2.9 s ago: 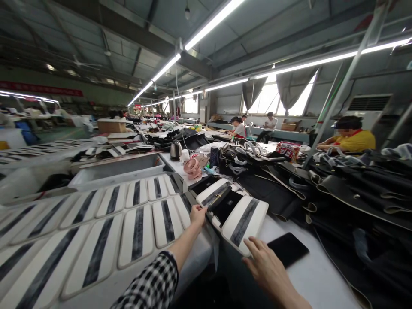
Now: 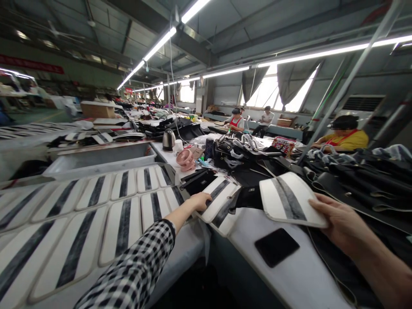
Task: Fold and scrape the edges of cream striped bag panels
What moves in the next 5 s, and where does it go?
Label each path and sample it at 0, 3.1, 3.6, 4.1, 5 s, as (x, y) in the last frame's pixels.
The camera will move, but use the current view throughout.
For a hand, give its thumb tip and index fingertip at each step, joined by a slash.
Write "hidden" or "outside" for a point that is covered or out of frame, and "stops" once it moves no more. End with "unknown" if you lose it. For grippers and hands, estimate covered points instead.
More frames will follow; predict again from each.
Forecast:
cream panel with dark stripe: (291, 200) outside outside outside outside
right hand: (305, 202)/(305, 194) outside outside outside outside

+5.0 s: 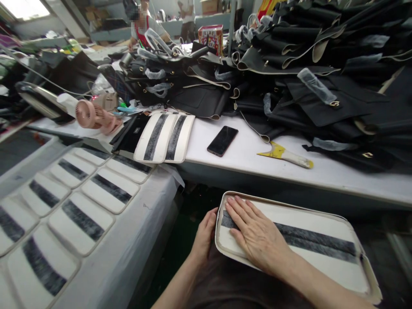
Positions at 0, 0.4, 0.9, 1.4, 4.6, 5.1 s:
black bag body with cream rim on a plastic form: (290, 262) (297, 262) (302, 261) (305, 263) (297, 262) (293, 257)
cream panel with dark stripe: (290, 238) (295, 237) (297, 236) (300, 238) (300, 239) (291, 239)
left hand: (215, 213)/(222, 208) (224, 220)/(220, 219) (221, 218)/(221, 223) (226, 214)/(219, 219) (329, 265)/(319, 252) (359, 292)/(372, 267)
right hand: (234, 229)/(226, 205) (234, 220)/(230, 203) (232, 223)/(227, 203) (233, 224)/(227, 204) unknown

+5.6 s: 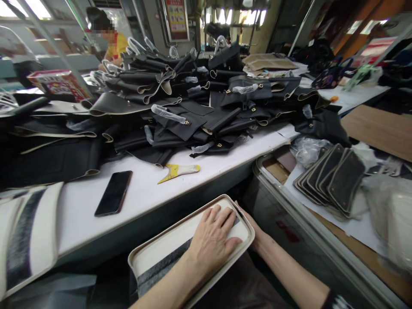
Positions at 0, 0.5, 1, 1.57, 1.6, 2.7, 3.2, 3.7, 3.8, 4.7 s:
black bag body with cream rim on a plastic form: (194, 262) (192, 268) (190, 267) (189, 266) (189, 266) (190, 266) (189, 270) (188, 275) (187, 275) (197, 269)
cream panel with dark stripe: (192, 245) (188, 248) (187, 248) (186, 247) (186, 247) (187, 250) (187, 252) (187, 251) (186, 254) (192, 249)
left hand: (243, 241)/(238, 214) (245, 247)/(237, 215) (243, 246)/(237, 218) (241, 246)/(239, 217) (241, 247)/(239, 216) (241, 246)/(238, 216) (242, 243)/(237, 216) (184, 259)/(192, 249) (178, 270)/(185, 255) (205, 240)/(206, 228)
right hand: (235, 202)/(220, 214) (242, 220)/(240, 211) (241, 221)/(239, 212) (242, 223)/(234, 212) (242, 223)/(234, 212) (234, 213)/(240, 213) (232, 220)/(237, 211) (233, 224)/(238, 212) (234, 225)/(238, 212) (224, 222)/(217, 217)

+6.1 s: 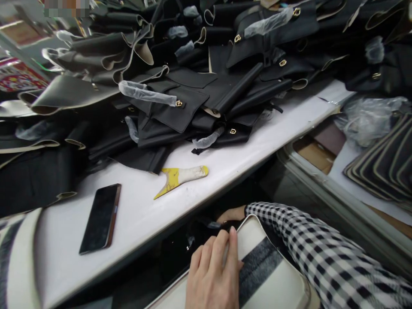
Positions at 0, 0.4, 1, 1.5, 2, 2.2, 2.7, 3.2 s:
black bag body with cream rim on a plastic form: (222, 266) (221, 266) (220, 282) outside outside outside outside outside
cream panel with dark stripe: (235, 282) (233, 281) (222, 300) outside outside outside outside outside
left hand: (231, 258)/(235, 234) (230, 259)/(236, 236) (232, 269)/(237, 233) (226, 285)/(236, 262) (167, 308)/(166, 295) (168, 304)/(171, 291) outside/(169, 294) outside

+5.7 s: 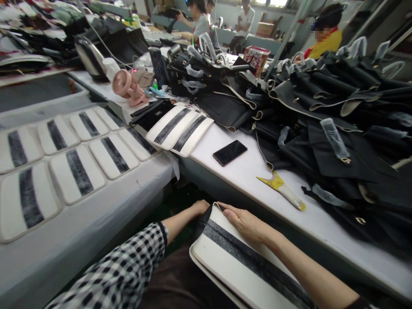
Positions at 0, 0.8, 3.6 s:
black bag body with cream rim on a plastic form: (241, 275) (251, 281) (244, 289)
cream panel with dark stripe: (251, 260) (255, 260) (257, 269)
right hand: (226, 211)/(219, 203) (299, 260)/(281, 243) unknown

